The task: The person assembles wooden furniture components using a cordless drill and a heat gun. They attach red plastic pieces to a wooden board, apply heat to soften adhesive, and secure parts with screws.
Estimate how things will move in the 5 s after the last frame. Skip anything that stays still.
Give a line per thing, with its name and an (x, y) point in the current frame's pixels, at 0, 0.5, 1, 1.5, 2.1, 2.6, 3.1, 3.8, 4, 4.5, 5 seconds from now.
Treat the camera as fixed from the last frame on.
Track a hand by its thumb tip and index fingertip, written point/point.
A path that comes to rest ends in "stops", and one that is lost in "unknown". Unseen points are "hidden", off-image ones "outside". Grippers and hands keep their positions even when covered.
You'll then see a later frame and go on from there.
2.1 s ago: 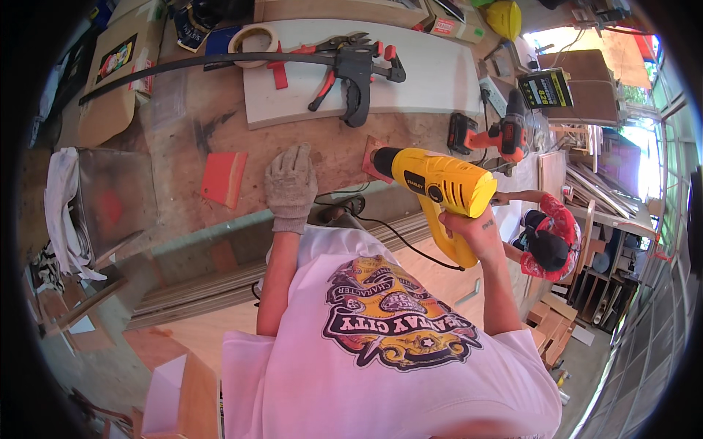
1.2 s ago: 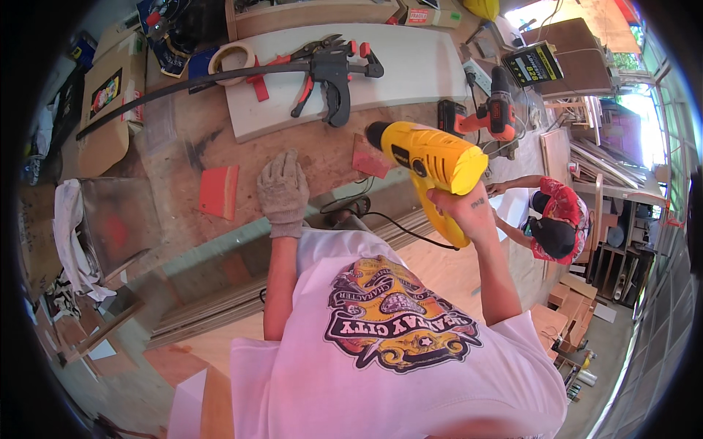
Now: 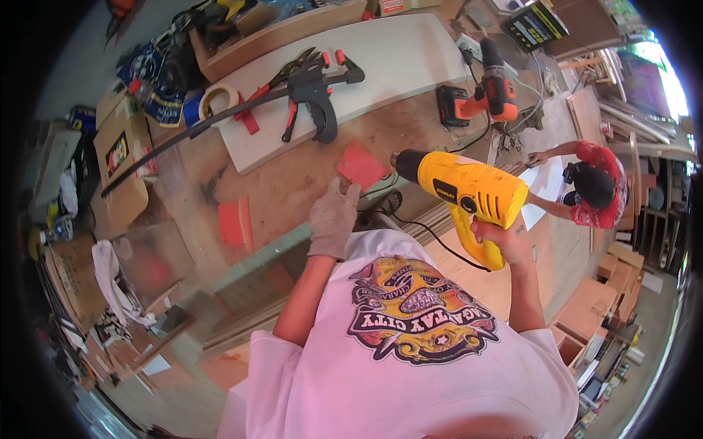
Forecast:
yellow heat gun: (467, 189) (433, 169) (411, 174) (457, 182) (436, 146) (438, 155) (442, 172) (509, 189) (480, 198) (397, 196) (415, 175)
red plastic glue spreader: (360, 166) (352, 168) (352, 168) (352, 168) (352, 168) (352, 168) (352, 168) (362, 164) (350, 167) stops
left hand: (350, 190)/(341, 188) (334, 194)/(319, 178) (318, 198)/(313, 178) (321, 196)/(314, 178) (321, 196)/(314, 177) (319, 195)/(312, 177) (319, 193)/(313, 176) (365, 181)/(348, 163) (341, 175)/(349, 195) (311, 243)/(306, 253) (300, 278)/(298, 282)
right hand: (476, 229)/(477, 204) (445, 206)/(444, 181) (428, 207)/(426, 185) (468, 213)/(465, 191) (449, 186)/(445, 164) (451, 191)/(450, 169) (450, 208)/(449, 187) (504, 229)/(509, 205) (481, 236)/(489, 211) (409, 232)/(408, 205) (427, 211)/(427, 195)

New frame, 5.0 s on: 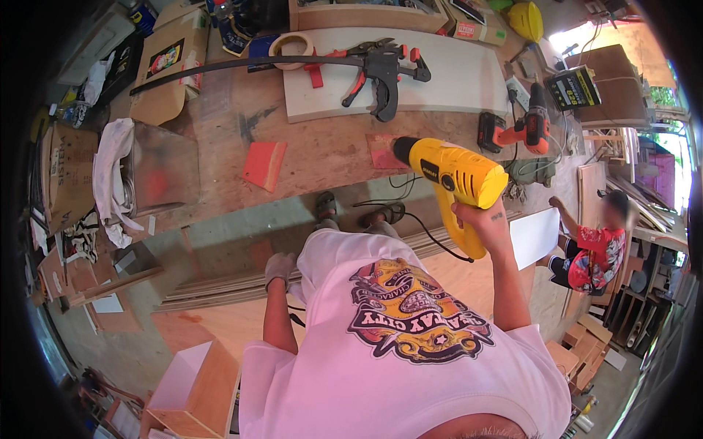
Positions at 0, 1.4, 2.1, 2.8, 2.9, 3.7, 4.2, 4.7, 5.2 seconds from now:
yellow heat gun: (456, 172) (336, 152) (354, 203) (471, 172) (492, 172) (614, 176) (561, 85) (538, 78) (552, 84)
left hand: (292, 255)/(287, 259) (221, 191)/(211, 173) (215, 192)/(207, 177) (210, 194)/(202, 182) (208, 192)/(201, 181) (297, 227)/(288, 215) (347, 261)/(334, 259) (397, 314)/(391, 317) (383, 227)/(360, 223)
right hand: (458, 207)/(460, 193) (356, 192)/(355, 173) (375, 228)/(369, 201) (464, 225)/(444, 206) (465, 237)/(448, 204) (587, 192)/(586, 184) (555, 93)/(549, 89) (540, 90)/(535, 92) (516, 146)/(522, 121)

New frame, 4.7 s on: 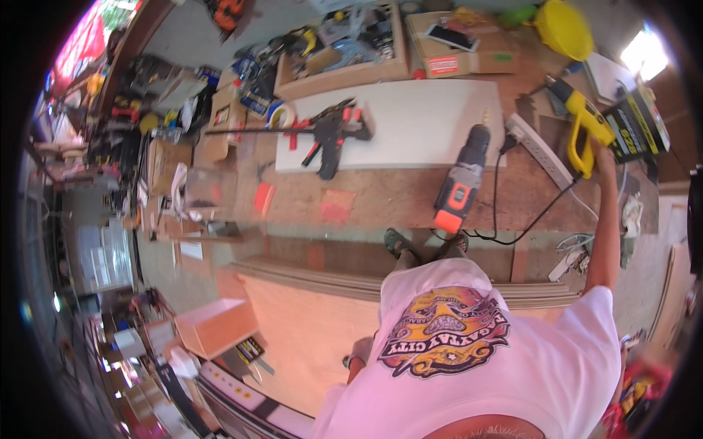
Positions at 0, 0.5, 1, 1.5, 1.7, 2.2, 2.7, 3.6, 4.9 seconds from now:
yellow heat gun: (585, 116) (569, 120) (569, 120) (569, 120) (569, 120) hidden hidden hidden hidden
orange and black cordless drill: (459, 189) (459, 189) (459, 190) (390, 272) (376, 311) (390, 334) (393, 340) (352, 295) (373, 284)
red plastic glue spreader: (336, 205) (336, 205) (336, 205) (336, 205) (350, 206) (352, 213) (390, 209) (378, 229) (382, 224)
left hand: (375, 345)/(371, 346) (337, 262)/(321, 253) (269, 202)/(256, 196) (348, 227)/(339, 190) (364, 224)/(353, 188) (344, 219)/(359, 204) (371, 193)/(396, 192) (372, 222)/(401, 221) (413, 210)/(417, 207)
right hand: (592, 135)/(589, 138) (502, 213)/(508, 180) (457, 192)/(473, 181) (413, 264)/(441, 249) (383, 307)/(402, 300) (379, 326)/(386, 324) (383, 325)/(400, 316) (352, 288)/(370, 281) (364, 285)/(380, 274)

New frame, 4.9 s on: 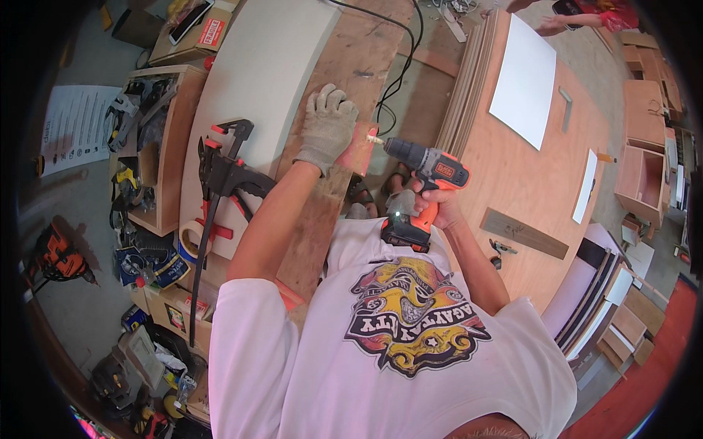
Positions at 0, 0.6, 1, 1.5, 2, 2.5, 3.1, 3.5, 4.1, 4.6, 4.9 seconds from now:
orange and black cordless drill: (433, 173) (432, 177) (430, 176) (432, 185) (428, 186) (435, 190) (432, 185) (432, 192) (433, 186) (423, 183) (437, 183)
right hand: (426, 197)/(417, 176) (421, 203)/(412, 183) (419, 202)/(409, 182) (419, 212)/(413, 194) (418, 213)/(410, 194) (424, 217)/(415, 196) (419, 212)/(411, 193) (419, 218)/(412, 200) (418, 210)/(411, 192) (412, 213)/(405, 196) (422, 207)/(416, 189)

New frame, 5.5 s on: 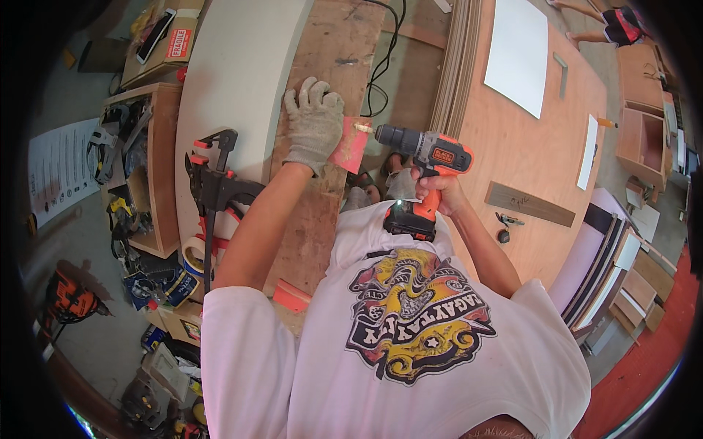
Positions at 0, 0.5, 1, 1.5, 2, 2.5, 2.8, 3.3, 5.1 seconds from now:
orange and black cordless drill: (438, 159) (443, 156) (468, 171) (469, 178) (492, 210) (418, 231) (405, 286) (400, 292) (408, 303)
red plastic glue spreader: (350, 145) (351, 149) (342, 140) (366, 143) stops
left hand: (339, 106)/(334, 101) (338, 107)/(335, 100) (334, 106)/(329, 99) (289, 92)/(279, 86) (356, 155)/(356, 134) (453, 189)/(467, 185) (438, 277)/(442, 257) (416, 290)/(423, 263) (419, 295)/(418, 267)
right hand: (424, 186)/(416, 167) (430, 179)/(422, 161) (463, 194)/(451, 169) (446, 202)/(446, 165) (467, 229)/(473, 191) (443, 245)/(446, 217) (490, 199)/(472, 178) (419, 147)/(401, 137) (401, 178)/(368, 172)

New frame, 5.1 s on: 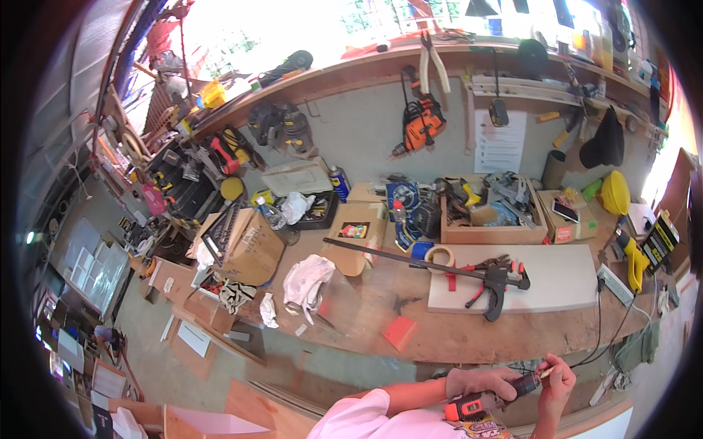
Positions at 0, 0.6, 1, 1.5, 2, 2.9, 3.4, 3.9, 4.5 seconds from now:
orange and black cordless drill: (483, 403) (484, 400) (481, 389) (498, 395) (511, 396) (498, 379) (520, 390) (467, 386) (460, 391)
left hand: (506, 400)/(512, 397) (512, 397)/(516, 395) (495, 389)/(506, 388) (508, 392)/(514, 394) (536, 388)/(531, 397) (523, 365)/(524, 380) (529, 389)/(524, 404) (473, 408)/(481, 413) (465, 405)/(478, 404)
right hand: (557, 366)/(547, 357) (561, 353)/(549, 359) (612, 342)/(612, 328) (555, 364)/(544, 360) (580, 358)/(572, 360) unknown

